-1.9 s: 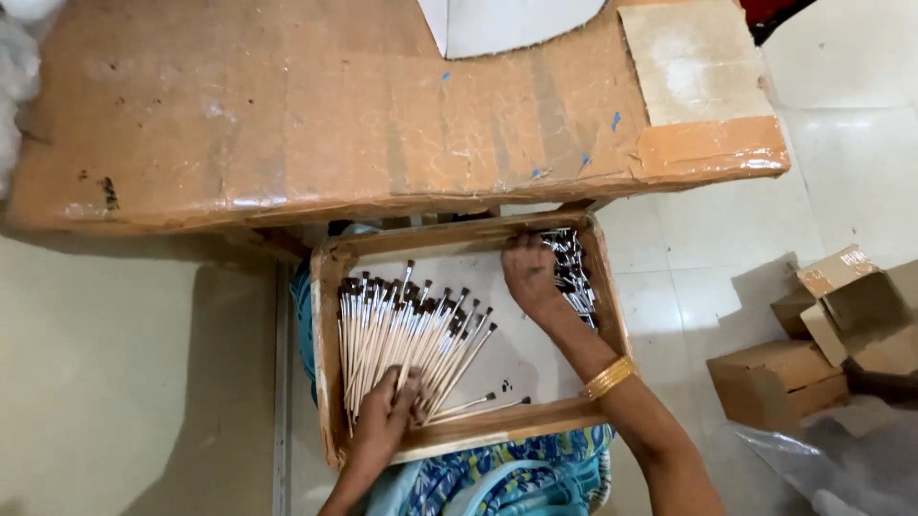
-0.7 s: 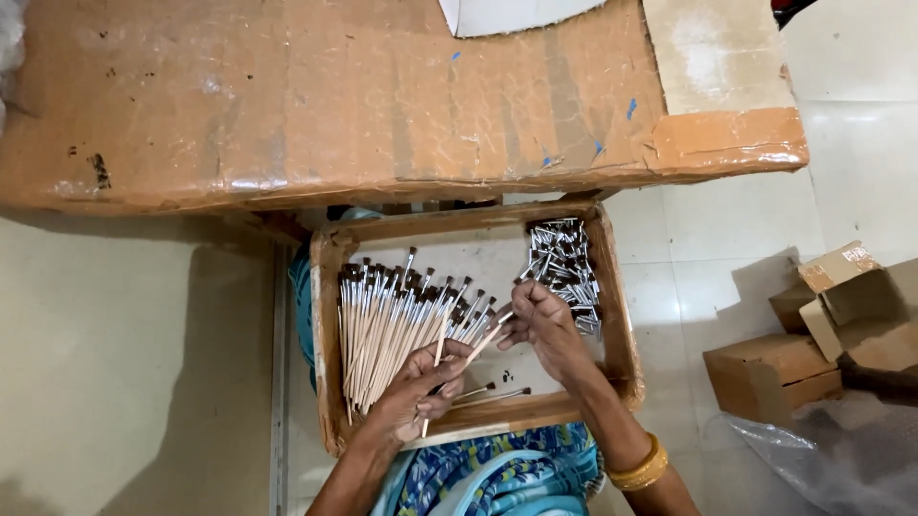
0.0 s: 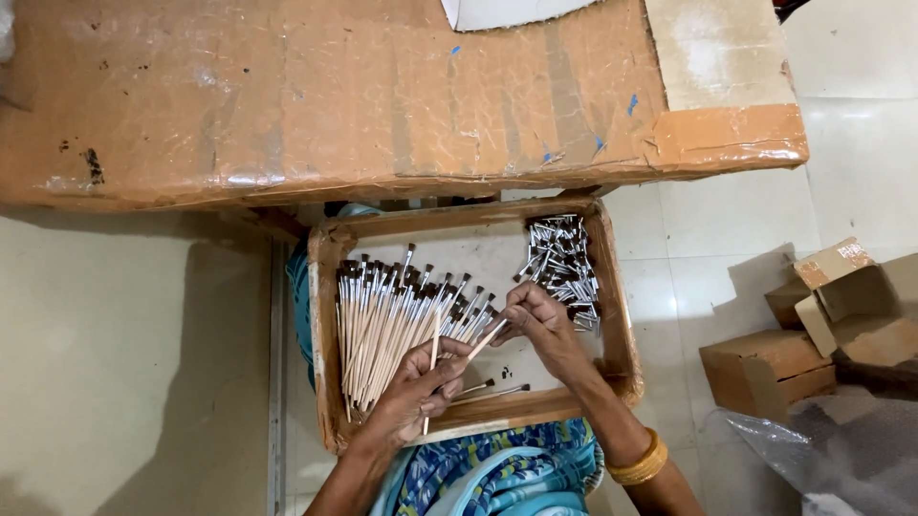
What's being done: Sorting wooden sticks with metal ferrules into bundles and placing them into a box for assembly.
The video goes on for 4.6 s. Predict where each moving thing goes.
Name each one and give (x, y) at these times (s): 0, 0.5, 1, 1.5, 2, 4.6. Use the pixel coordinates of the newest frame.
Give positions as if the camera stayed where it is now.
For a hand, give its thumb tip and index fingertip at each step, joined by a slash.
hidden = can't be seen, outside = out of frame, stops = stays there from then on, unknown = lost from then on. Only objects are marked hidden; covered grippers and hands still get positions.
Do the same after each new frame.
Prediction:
wooden brush handle: (432, 371) (419, 368) (406, 365) (462, 359) hidden hidden
metal ferrule with bristles: hidden hidden (520, 225) (498, 320) hidden hidden
left hand: (460, 364)/(469, 357) (411, 367)/(418, 351) (412, 357)/(415, 335) (454, 355)/(466, 347) (399, 360)/(401, 341) unknown
right hand: (514, 307)/(510, 308) (507, 260)/(518, 266) (517, 242)/(522, 229) (503, 305)/(503, 311) (531, 279)/(531, 252) outside

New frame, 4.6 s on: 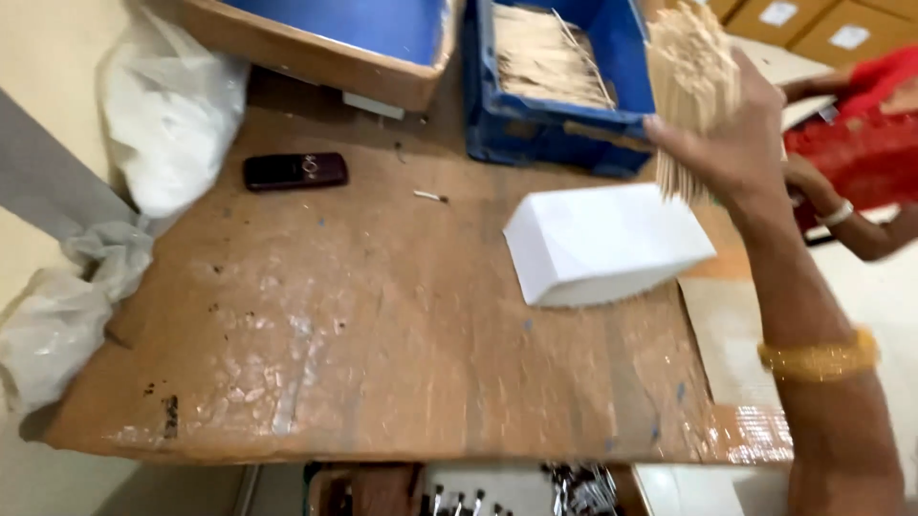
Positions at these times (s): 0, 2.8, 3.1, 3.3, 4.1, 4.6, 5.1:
large bundle of wooden sticks: (693, 97) hidden (617, 371) (594, 451) outside outside outside

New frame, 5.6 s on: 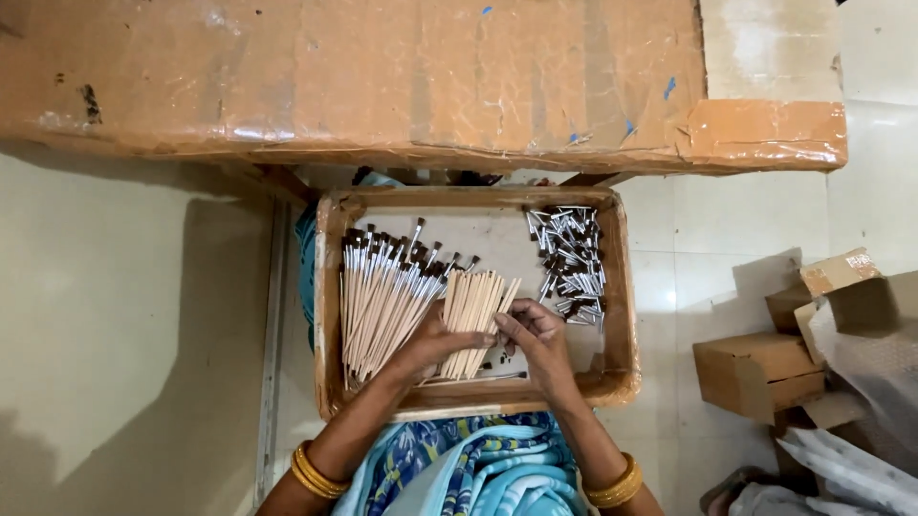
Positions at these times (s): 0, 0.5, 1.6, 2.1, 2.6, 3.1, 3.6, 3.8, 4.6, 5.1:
small bundle of wooden sticks: hidden hidden (512, 369) (545, 322) (542, 326) (539, 343) (531, 373) (545, 333) (559, 322) (526, 343)
left hand: (490, 343)/(491, 313) (489, 329)/(465, 305) (493, 332)/(487, 316) (502, 333)/(465, 295) (500, 338)/(478, 302) (494, 330)/(452, 310) (486, 328)/(445, 312) (485, 329)/(433, 309) (493, 332)/(454, 318) (490, 328)/(459, 313)
right hand: (501, 320)/(502, 318) (502, 351)/(489, 338) (515, 344)/(504, 334) (520, 317)/(519, 311) (512, 317)/(510, 311) (517, 333)/(511, 329) (501, 365)/(492, 350) (532, 329)/(527, 327) (527, 317)/(526, 320) (519, 332)/(514, 332)

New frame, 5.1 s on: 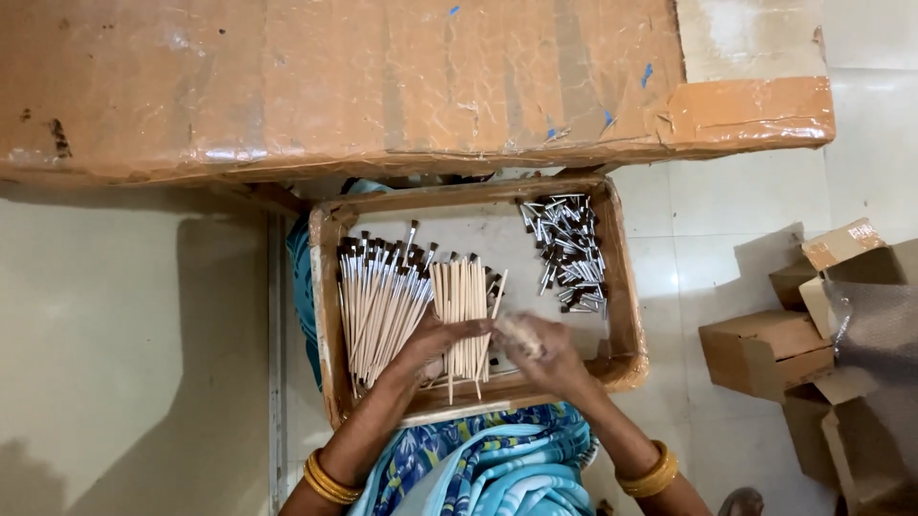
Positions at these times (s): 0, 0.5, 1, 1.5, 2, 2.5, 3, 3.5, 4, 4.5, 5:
large bundle of wooden sticks: (462, 318) (465, 323) (468, 325) (461, 319) (472, 337) (471, 333) (476, 334) (470, 330) (474, 333) (470, 331) (478, 338)
small bundle of wooden sticks: (522, 340) (518, 367) (545, 319) (569, 308) (525, 380) (532, 382) (556, 324) (530, 378) (546, 329) (534, 379) (546, 332)
left hand: (486, 326)/(455, 311) (487, 330)/(466, 306) (495, 333)/(443, 310) (488, 328)/(480, 317) (493, 345)/(440, 323) (496, 347)/(486, 333) (497, 344)/(482, 318) (491, 339)/(481, 322) (495, 344)/(479, 317) (491, 334)/(466, 320) (503, 349)/(480, 314)
right hand: (514, 329)/(509, 329) (505, 359)/(487, 342) (508, 325)/(520, 311) (561, 297)/(549, 301) (511, 372)/(508, 346) (509, 365)/(501, 356) (545, 313)/(538, 316) (509, 368)/(496, 355) (530, 318)/(526, 323) (514, 371)/(500, 359) (513, 327)/(510, 325)

